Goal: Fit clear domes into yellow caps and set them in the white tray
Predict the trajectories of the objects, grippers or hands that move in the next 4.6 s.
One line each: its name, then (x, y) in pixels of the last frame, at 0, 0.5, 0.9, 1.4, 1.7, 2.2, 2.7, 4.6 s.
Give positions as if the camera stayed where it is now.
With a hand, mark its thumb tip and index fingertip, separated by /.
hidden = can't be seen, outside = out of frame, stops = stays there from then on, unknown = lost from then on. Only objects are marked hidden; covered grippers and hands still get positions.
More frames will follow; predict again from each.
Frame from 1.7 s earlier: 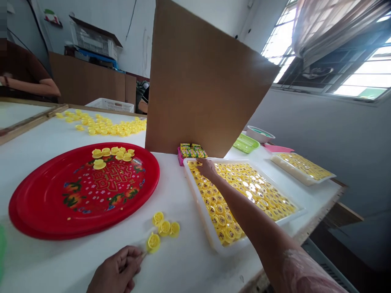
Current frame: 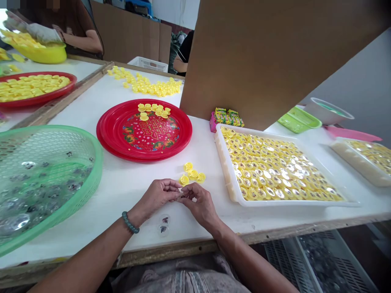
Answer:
yellow cap: (185, 179) (185, 179) (185, 180) (187, 190) (186, 189) (188, 190) (189, 192) (233, 131)
clear dome with printed picture: (182, 194) (184, 196) (198, 189) (189, 190) (187, 189) (188, 189) (189, 191) hidden
left hand: (183, 194)/(183, 188) (185, 192)/(185, 189) (179, 179)/(188, 173) (184, 188)/(190, 186) (186, 189)/(190, 187) (192, 188)/(190, 186) (194, 189)/(188, 187) unknown
right hand: (180, 198)/(182, 192) (182, 202)/(181, 191) (192, 191)/(193, 183) (189, 193)/(187, 189) (189, 195)/(186, 191) (191, 193)/(188, 190) (191, 194)/(190, 194) (233, 132)/(231, 126)

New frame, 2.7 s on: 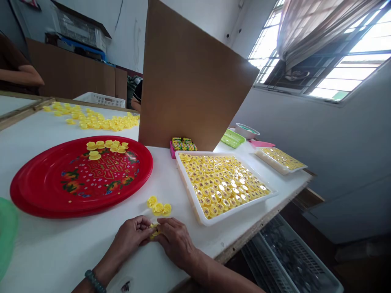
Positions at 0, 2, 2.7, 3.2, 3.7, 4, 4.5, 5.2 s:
yellow cap: (155, 233) (190, 156) hidden hidden hidden hidden hidden hidden
clear dome with printed picture: (126, 286) hidden hidden hidden hidden hidden (167, 234) (158, 224)
right hand: (157, 235)/(155, 234) (190, 157)/(187, 152) unknown

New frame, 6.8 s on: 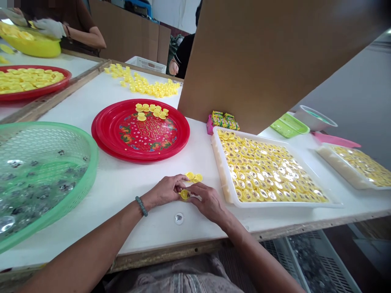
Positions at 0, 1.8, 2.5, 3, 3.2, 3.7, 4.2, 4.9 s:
yellow cap: (185, 195) (184, 206) (247, 141) hidden hidden hidden hidden hidden
clear dome with printed picture: (186, 195) (186, 207) (248, 141) hidden hidden hidden hidden hidden
clear dome with printed picture: (179, 218) (179, 218) (179, 218) (179, 218) (179, 218) (186, 202) (192, 187) (195, 186)
left hand: (185, 197)/(192, 183) (189, 201)/(189, 192) (189, 192)/(185, 191) (188, 187)/(184, 187) (182, 181)/(180, 182) (178, 176)/(176, 177) (192, 188)/(192, 190) (195, 188)/(194, 185)
right hand: (190, 198)/(184, 191) (187, 209)/(187, 201) (244, 142)/(247, 139) (242, 132)/(242, 129) (225, 150)/(222, 141) (179, 217)/(172, 216) (196, 185)/(194, 188) (198, 186)/(196, 188)

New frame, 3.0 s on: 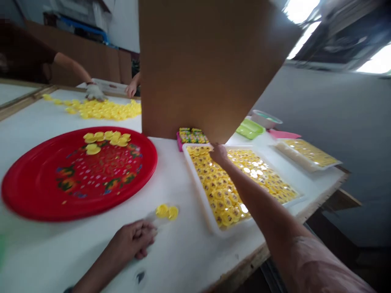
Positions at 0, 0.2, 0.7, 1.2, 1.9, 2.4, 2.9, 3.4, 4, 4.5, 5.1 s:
yellow cap: (162, 212) (162, 212) (162, 212) (162, 212) (162, 212) (162, 212) (162, 212) (162, 212) (162, 212) (156, 220) (149, 247)
clear dome with printed picture: (141, 277) (141, 277) (150, 256) (159, 238) (162, 236) (153, 250) (161, 240) (162, 240) (167, 233) (168, 234) (147, 253)
left hand: (157, 233)/(156, 231) (148, 228)/(149, 227) (142, 223)/(143, 223) (160, 239)/(163, 237) (163, 239)/(163, 232) (154, 245)/(158, 243) (159, 239)/(163, 236) (161, 242)/(161, 241) (165, 227)/(167, 229) (154, 227)/(162, 220) (149, 259)/(159, 223)
right hand: (210, 146)/(210, 143) (194, 174)/(189, 165) (147, 289)/(138, 291) (166, 231)/(165, 234) (168, 233)/(166, 235) (159, 251)/(153, 233) (161, 245)/(161, 234) (167, 238)/(167, 236) (165, 237)/(166, 226) (165, 238)/(168, 228) (157, 254)/(144, 246)

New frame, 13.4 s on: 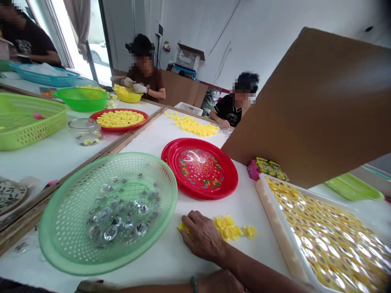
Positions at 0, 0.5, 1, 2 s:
bunch of yellow caps: (185, 228) (200, 231) stops
left hand: outside outside (213, 232)/(212, 220) (236, 260)/(238, 245)
right hand: (183, 230)/(185, 226) (208, 220)/(200, 206) (249, 261)/(236, 252) (245, 259)/(235, 256)

